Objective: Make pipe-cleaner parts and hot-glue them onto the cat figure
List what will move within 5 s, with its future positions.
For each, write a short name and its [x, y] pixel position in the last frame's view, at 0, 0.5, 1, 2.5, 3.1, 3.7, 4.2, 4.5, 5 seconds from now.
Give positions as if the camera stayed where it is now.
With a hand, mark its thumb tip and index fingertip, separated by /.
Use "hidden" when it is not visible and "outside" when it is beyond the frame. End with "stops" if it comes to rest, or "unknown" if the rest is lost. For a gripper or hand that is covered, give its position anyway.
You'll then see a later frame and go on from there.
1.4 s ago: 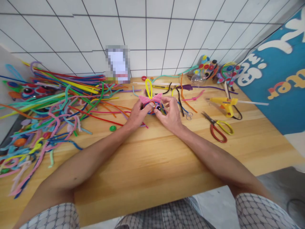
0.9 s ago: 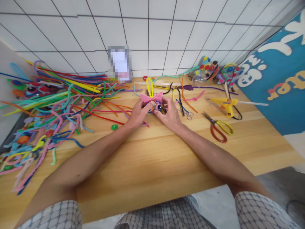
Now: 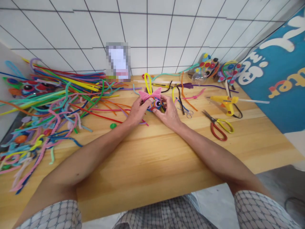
black pipe cleaner: [180, 100] [180, 100] [180, 100] [180, 100] [180, 100] [180, 100] [180, 100] [191, 92] [226, 66]
left hand: [153, 98]/[152, 99] [154, 98]/[153, 97] [146, 93]/[151, 95] [154, 110]/[149, 99] [153, 110]/[150, 99] [155, 113]/[149, 96] [139, 112]/[135, 101] [136, 112]/[130, 99] [139, 112]/[134, 100]
right hand: [153, 110]/[158, 96] [153, 110]/[158, 96] [155, 105]/[159, 96] [159, 107]/[158, 98] [159, 107]/[159, 98] [165, 106]/[164, 97] [182, 94]/[180, 89] [172, 104]/[175, 91] [261, 20]/[230, 39]

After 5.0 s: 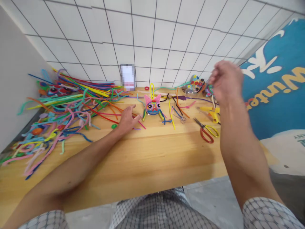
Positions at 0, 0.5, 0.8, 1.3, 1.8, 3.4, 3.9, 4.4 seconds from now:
black pipe cleaner: [206, 85] [192, 99] [184, 108] stops
left hand: [142, 115]/[138, 106] [143, 118]/[141, 109] [143, 117]/[141, 109] [141, 114]/[139, 107] [165, 132]/[168, 127] unknown
right hand: [222, 61]/[207, 69] [157, 113]/[161, 108] [190, 87]/[188, 91] [203, 91]/[204, 94] [170, 108]/[170, 105] [157, 140]/[155, 142] [151, 146]/[150, 151] unknown

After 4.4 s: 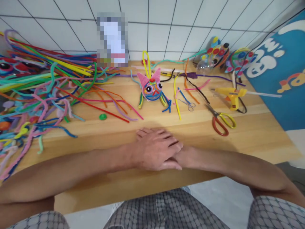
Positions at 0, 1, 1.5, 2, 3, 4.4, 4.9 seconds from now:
left hand: [181, 170]/[180, 147] [176, 162]/[176, 143] [175, 162]/[176, 143] [165, 130]/[164, 122] [154, 100]/[142, 75] [154, 101]/[147, 80] [155, 101]/[147, 80]

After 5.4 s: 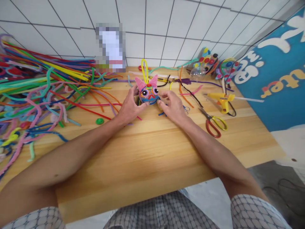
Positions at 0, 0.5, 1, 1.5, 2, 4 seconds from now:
left hand: [150, 104]/[142, 85] [148, 103]/[143, 92] [148, 103]/[143, 92] [149, 104]/[144, 89] [142, 97]/[138, 87] [144, 170]/[140, 179]
right hand: [159, 101]/[160, 97] [157, 103]/[157, 98] [157, 102]/[157, 98] [158, 99]/[160, 96] [165, 94]/[166, 92] [143, 152]/[145, 152]

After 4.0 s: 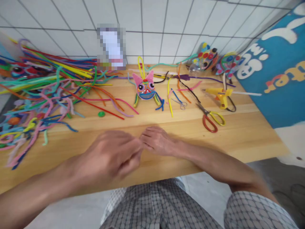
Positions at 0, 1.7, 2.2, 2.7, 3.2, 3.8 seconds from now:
short pale pink pipe cleaner: hidden hidden [117, 105] [144, 121] [147, 126] [147, 126]
right hand: [139, 142]/[141, 143] [139, 140]/[139, 143] [139, 141]/[139, 143] [146, 126]/[145, 123] [147, 124]/[147, 126] [146, 126]/[146, 127]

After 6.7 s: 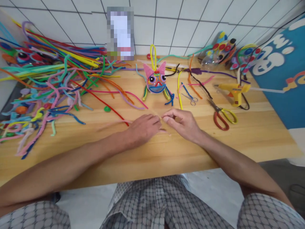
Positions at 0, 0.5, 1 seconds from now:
short pale pink pipe cleaner: [163, 128] [160, 115] [161, 116]
left hand: [160, 130]/[156, 129] [155, 117]/[153, 119] [158, 118]/[162, 119]
right hand: [164, 119]/[164, 121] [163, 115]/[164, 114] [164, 115]/[165, 114]

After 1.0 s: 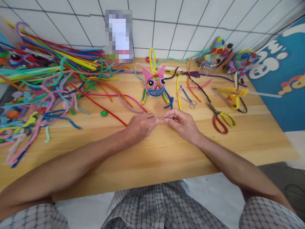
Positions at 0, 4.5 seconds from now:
short pale pink pipe cleaner: [161, 120] [153, 133]

